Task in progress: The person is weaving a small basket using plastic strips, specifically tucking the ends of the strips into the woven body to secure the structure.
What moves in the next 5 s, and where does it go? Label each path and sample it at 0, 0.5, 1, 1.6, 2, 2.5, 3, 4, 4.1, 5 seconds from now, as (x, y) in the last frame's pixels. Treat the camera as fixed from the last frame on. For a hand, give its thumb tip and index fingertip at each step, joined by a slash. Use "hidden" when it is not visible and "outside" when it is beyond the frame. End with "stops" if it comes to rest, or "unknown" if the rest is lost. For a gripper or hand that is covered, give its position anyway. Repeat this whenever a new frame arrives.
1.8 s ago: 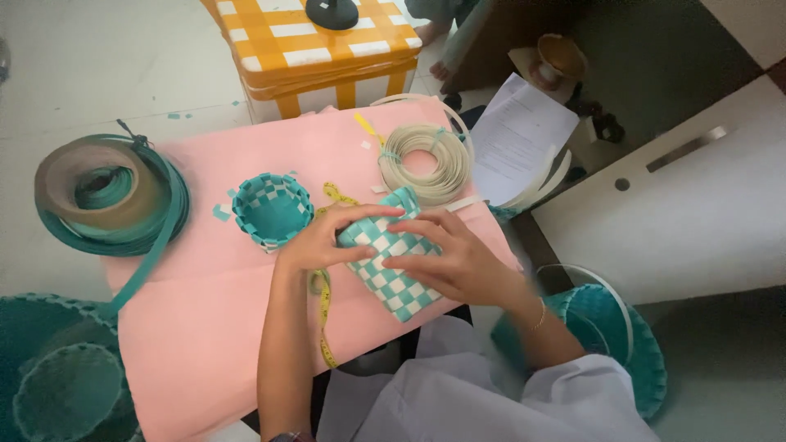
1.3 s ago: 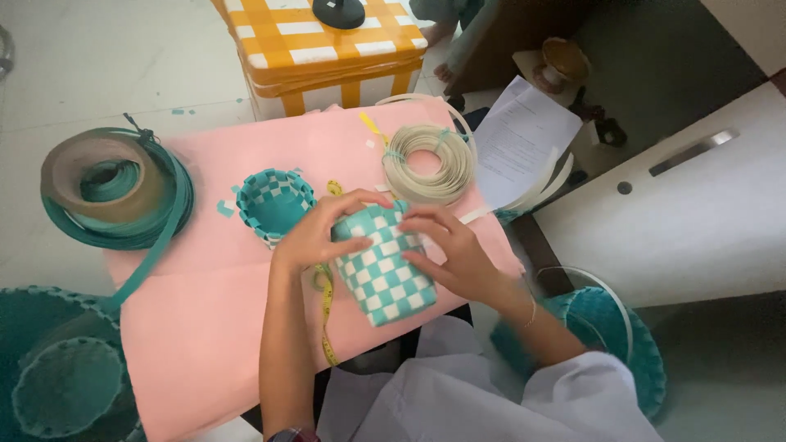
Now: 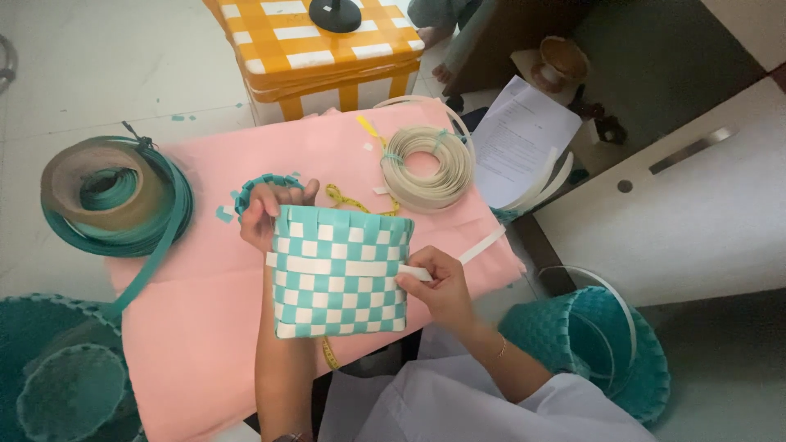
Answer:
teal and white checkered woven basket: (341, 271) (340, 271) (347, 268) (369, 258) (370, 259) (369, 259) (368, 258) (372, 258) (373, 260) (382, 258)
loose white plastic strip: (418, 273) (418, 273) (423, 262) (427, 237) (427, 238) (419, 242) (414, 242) (408, 245) (412, 246) (416, 249)
left hand: (256, 200)/(273, 216) (237, 189)/(268, 215) (254, 182)/(285, 210) (355, 229)/(370, 204) (362, 236)/(375, 201) (364, 242)/(374, 207) (372, 249)/(376, 214) (370, 245)/(375, 209) (361, 236)/(375, 200) (363, 245)/(379, 194)
right hand: (397, 276)/(407, 274) (401, 275)/(405, 273) (419, 268)/(412, 262) (406, 270)/(383, 251) (417, 255)/(411, 235) (409, 247)/(409, 239) (409, 245)/(404, 232) (406, 250)/(400, 230) (402, 256)/(387, 244) (412, 259)/(381, 252)

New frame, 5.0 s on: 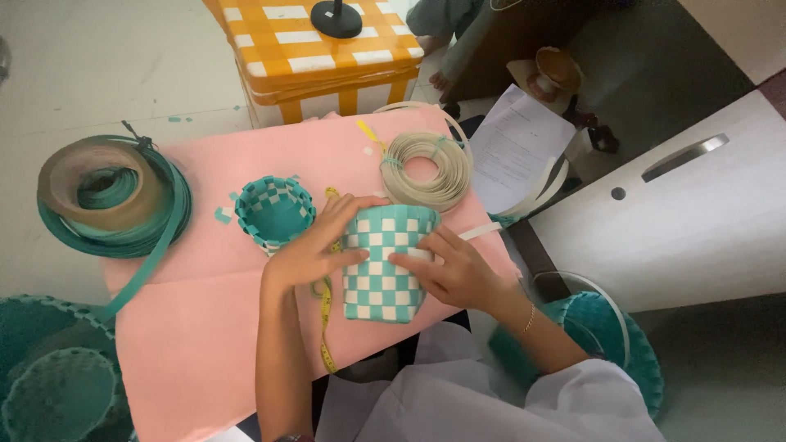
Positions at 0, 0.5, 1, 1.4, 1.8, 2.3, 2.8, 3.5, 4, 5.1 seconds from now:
left hand: (369, 250)/(385, 200) (372, 253)/(389, 203) (375, 257)/(390, 208) (374, 258)/(390, 210) (375, 262)/(396, 214) (377, 259)/(395, 210) stops

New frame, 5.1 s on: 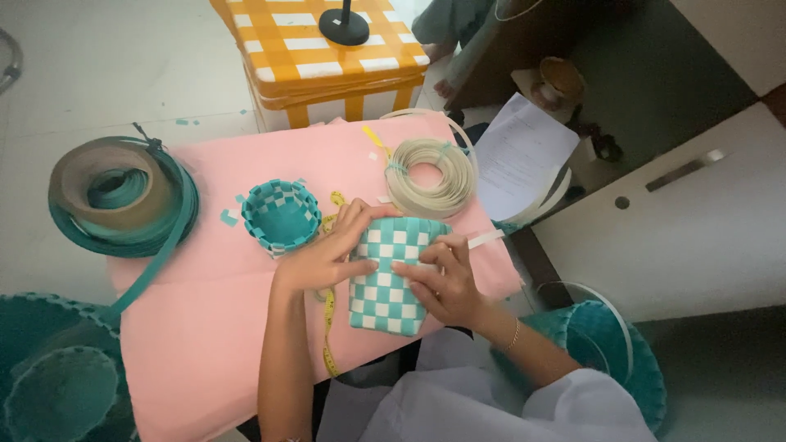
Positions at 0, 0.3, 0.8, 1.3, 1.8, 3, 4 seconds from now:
teal and white checkered woven basket: (393, 275) (394, 269) (396, 267) (395, 267) (396, 265) (406, 267) (371, 255)
left hand: (376, 265)/(397, 213) (380, 270)/(395, 208) (384, 271)/(394, 208) (382, 271)/(394, 209) (389, 270)/(398, 206) (395, 244)/(387, 228) (334, 185)/(343, 207)
right hand: (414, 282)/(390, 264) (413, 274)/(411, 247) (432, 266)/(426, 253) (435, 263)/(432, 249) (427, 263)/(418, 251) (422, 264)/(419, 265) (426, 254)/(419, 246)

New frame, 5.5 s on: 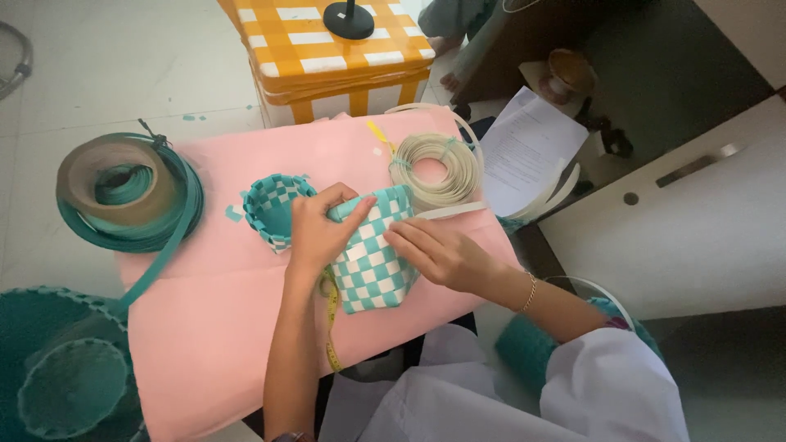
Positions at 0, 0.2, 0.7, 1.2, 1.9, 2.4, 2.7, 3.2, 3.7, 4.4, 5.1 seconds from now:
teal and white checkered woven basket: (375, 250) (375, 250) (378, 248) (378, 245) (374, 247) (374, 245) (374, 246) (383, 249) (395, 241) stops
loose white plastic strip: (418, 217) (418, 219) (405, 239) (398, 251) (396, 257) (398, 257) (398, 254) (404, 245) (400, 235) (397, 239) (393, 245)
left hand: (369, 195)/(358, 209) (370, 197)/(357, 210) (370, 197)/(356, 209) (371, 201)/(357, 208) (368, 204)/(352, 212) (372, 204)/(356, 212) (367, 200)/(357, 208) (369, 201)/(364, 213) (380, 207)/(369, 207) (385, 210)/(373, 217) (377, 208)/(371, 210)
right hand: (399, 241)/(383, 232) (397, 242)/(386, 227) (404, 244)/(394, 234) (400, 257)/(406, 247) (402, 246)/(396, 246) (403, 245)/(401, 256) (405, 241)/(402, 247) (411, 247)/(400, 240) (414, 227)/(398, 241) (397, 241)/(400, 247) (397, 231)/(380, 228)

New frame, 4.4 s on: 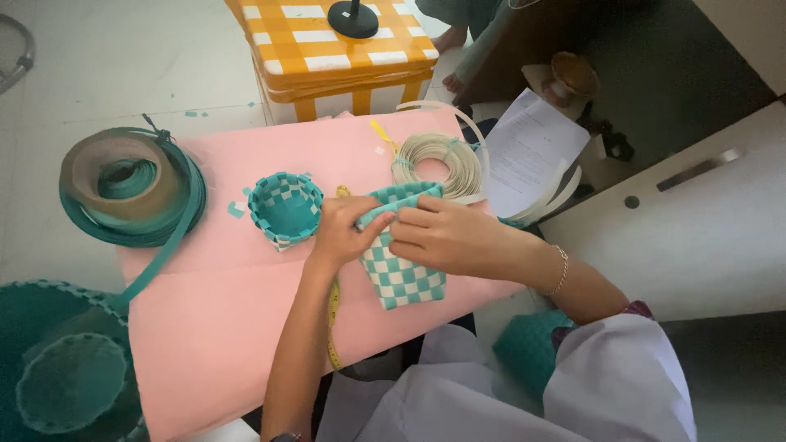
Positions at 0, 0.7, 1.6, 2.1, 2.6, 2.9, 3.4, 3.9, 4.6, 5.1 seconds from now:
teal and white checkered woven basket: (404, 247) (402, 246) (404, 239) (408, 239) (414, 227) (406, 227) (402, 232) stops
loose white plastic strip: (403, 238) (398, 244) (404, 232) (411, 221) (429, 203) (430, 199) (423, 209) (422, 205) (423, 199) (424, 194)
left hand: (390, 209)/(378, 216) (382, 207)/(376, 209) (394, 204)/(378, 216) (397, 204)/(382, 214) (396, 205)/(377, 219) (392, 199)/(372, 218) (390, 193)/(374, 217) (392, 192)/(377, 213) (393, 196)/(379, 210) (395, 198)/(381, 211)
right hand: (403, 241)/(405, 246) (403, 230)/(386, 227) (393, 246)/(396, 235) (388, 259)/(386, 260) (351, 284)/(349, 285) (369, 284)/(361, 278) (410, 237)/(412, 239) (404, 236)/(405, 239) (394, 233)/(402, 238) (390, 232)/(391, 234)

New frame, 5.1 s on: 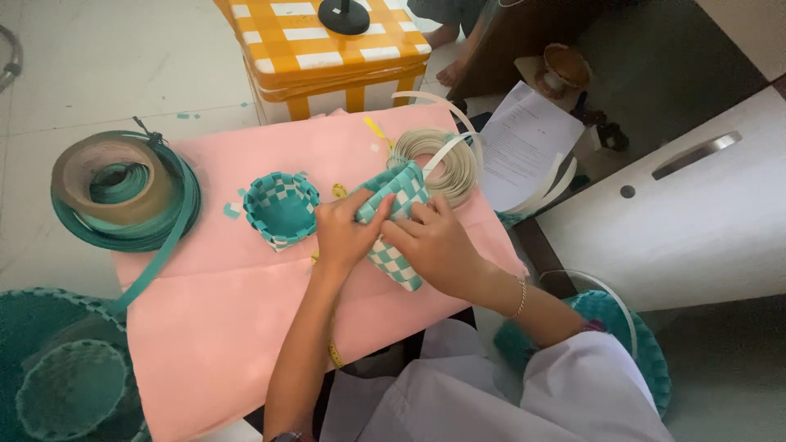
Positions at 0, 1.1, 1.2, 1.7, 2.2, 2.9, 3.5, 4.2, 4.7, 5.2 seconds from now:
teal and white checkered woven basket: (395, 227) (401, 231) (400, 231) (401, 228) (408, 224) (412, 218) (414, 217) (417, 211) stops
loose white plastic strip: (418, 189) (422, 194) (421, 194) (428, 192) (424, 187) (402, 251) (401, 251) (418, 234) stops
left hand: (389, 194)/(375, 207) (389, 194)/(374, 206) (387, 193)/(375, 208) (378, 197)/(382, 202) (386, 201)/(380, 223) (391, 208)/(381, 223) (398, 214)/(383, 229) (401, 232)/(369, 245) stops
right hand: (384, 227)/(386, 229) (407, 240)/(410, 243) (402, 240)/(408, 244) (415, 232)/(422, 239) (415, 227)/(417, 214) (397, 262)/(393, 268) (381, 280)/(385, 259) (412, 245)/(420, 250) stops

